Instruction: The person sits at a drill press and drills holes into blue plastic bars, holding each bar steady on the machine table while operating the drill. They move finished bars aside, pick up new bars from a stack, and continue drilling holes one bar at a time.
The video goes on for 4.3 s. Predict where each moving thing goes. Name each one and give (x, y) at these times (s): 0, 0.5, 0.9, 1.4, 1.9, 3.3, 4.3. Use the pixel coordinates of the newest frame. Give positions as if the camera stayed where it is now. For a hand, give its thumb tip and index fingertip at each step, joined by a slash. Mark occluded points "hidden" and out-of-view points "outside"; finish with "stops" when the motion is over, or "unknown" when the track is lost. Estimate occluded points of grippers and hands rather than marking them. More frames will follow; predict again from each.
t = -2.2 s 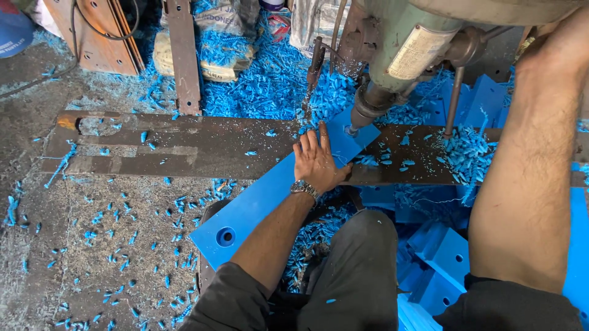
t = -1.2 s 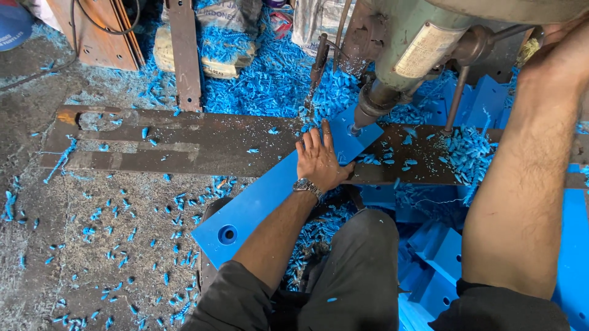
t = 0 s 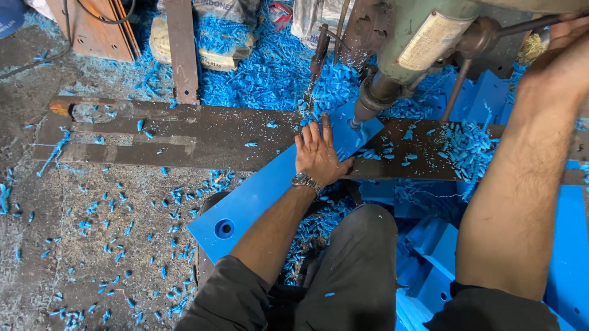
right hand: outside/(576, 29) outside/(573, 27) outside/(572, 32) outside/(568, 38) outside/(577, 48) outside/(572, 65) outside/(566, 72)

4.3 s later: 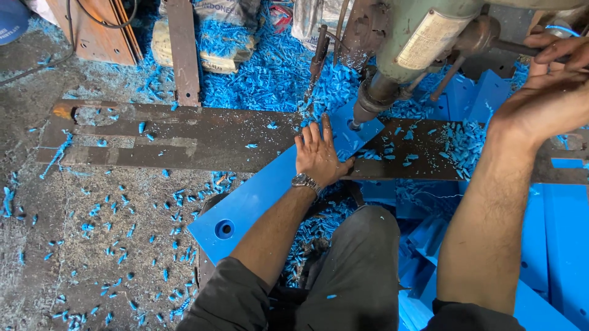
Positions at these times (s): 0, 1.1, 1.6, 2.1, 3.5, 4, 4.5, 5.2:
blue plastic bar with counterbored holes: (281, 178) (281, 177) (281, 176) (282, 177) (279, 84) (279, 84) (279, 84) (283, 155)
left hand: (353, 157)/(321, 115) (353, 156)/(322, 114) (353, 158)/(323, 115) (354, 159)/(323, 115) (301, 279)/(287, 255) outside (339, 15)/(336, 11) (309, 177)/(284, 121)
right hand: outside/(571, 70) outside/(562, 84) outside/(561, 89) outside/(556, 95) (560, 82)/(530, 86) (577, 64)/(545, 86) (583, 64)/(547, 86) outside/(558, 52)

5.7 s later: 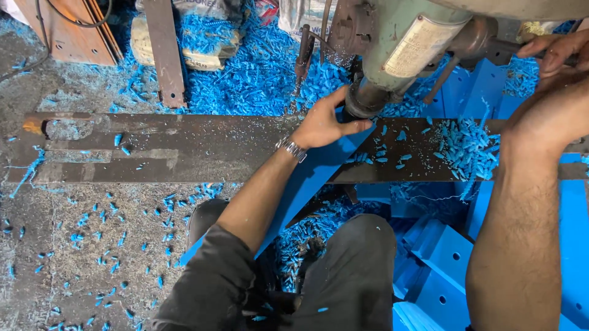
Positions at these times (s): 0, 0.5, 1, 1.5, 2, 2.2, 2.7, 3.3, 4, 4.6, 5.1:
blue plastic bar with counterbored holes: (293, 188) (281, 187) (283, 175) (276, 190) (274, 189) (275, 191) (287, 196) (287, 193) (276, 194) stops
drill press feed handle: (477, 40) (471, 29) (477, 29) (469, 34) (466, 33) (472, 37) (467, 37) (476, 35) (471, 41) (474, 42) (475, 45)
left hand: (364, 128)/(360, 95) (380, 103)/(352, 85) (380, 113)/(346, 92) (344, 168)/(316, 120) (341, 169)/(313, 123) (345, 170)/(315, 122) outside (327, 142)/(303, 110) (342, 169)/(305, 128) stops
right hand: outside/(562, 59) (573, 48)/(550, 54) outside/(560, 52) outside/(562, 22) outside/(566, 13) outside/(580, 44) outside/(564, 39) outside/(574, 39) (584, 58)/(554, 61) (576, 70)/(541, 76) (581, 84)/(548, 90)

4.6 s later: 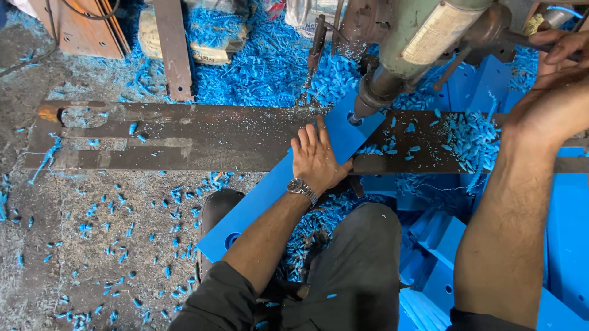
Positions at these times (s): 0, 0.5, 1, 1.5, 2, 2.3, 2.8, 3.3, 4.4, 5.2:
blue plastic bar with counterbored holes: (287, 180) (287, 181) (287, 180) (286, 178) (286, 179) (286, 179) (274, 193) (149, 310) outside outside
drill press feed handle: (492, 26) (493, 28) (494, 24) (494, 20) (488, 27) (483, 29) (507, 38) stops
left hand: (352, 157)/(317, 117) (352, 159)/(317, 117) (352, 158)/(316, 117) (352, 157)/(316, 117) (350, 158)/(316, 117) (347, 163)/(316, 117) (340, 175)/(309, 127) (210, 299)/(154, 259) outside outside
right hand: outside/(559, 59) outside/(566, 72) outside/(570, 88) outside/(568, 94) outside/(586, 36) (541, 5)/(525, 14) (492, 110)/(461, 139) (375, 171)/(370, 178) outside outside

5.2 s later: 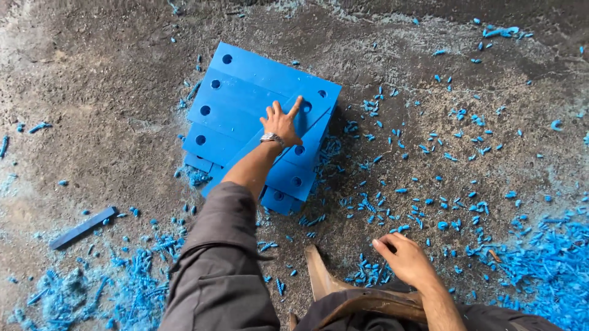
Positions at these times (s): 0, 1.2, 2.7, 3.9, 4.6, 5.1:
blue plastic bar with counterbored holes: (262, 149) (225, 134) hidden hidden hidden hidden
left hand: (299, 145)/(300, 98) (245, 159)/(236, 142) outside outside outside outside
right hand: (377, 242)/(380, 245) (387, 252)/(389, 255) outside outside outside unknown

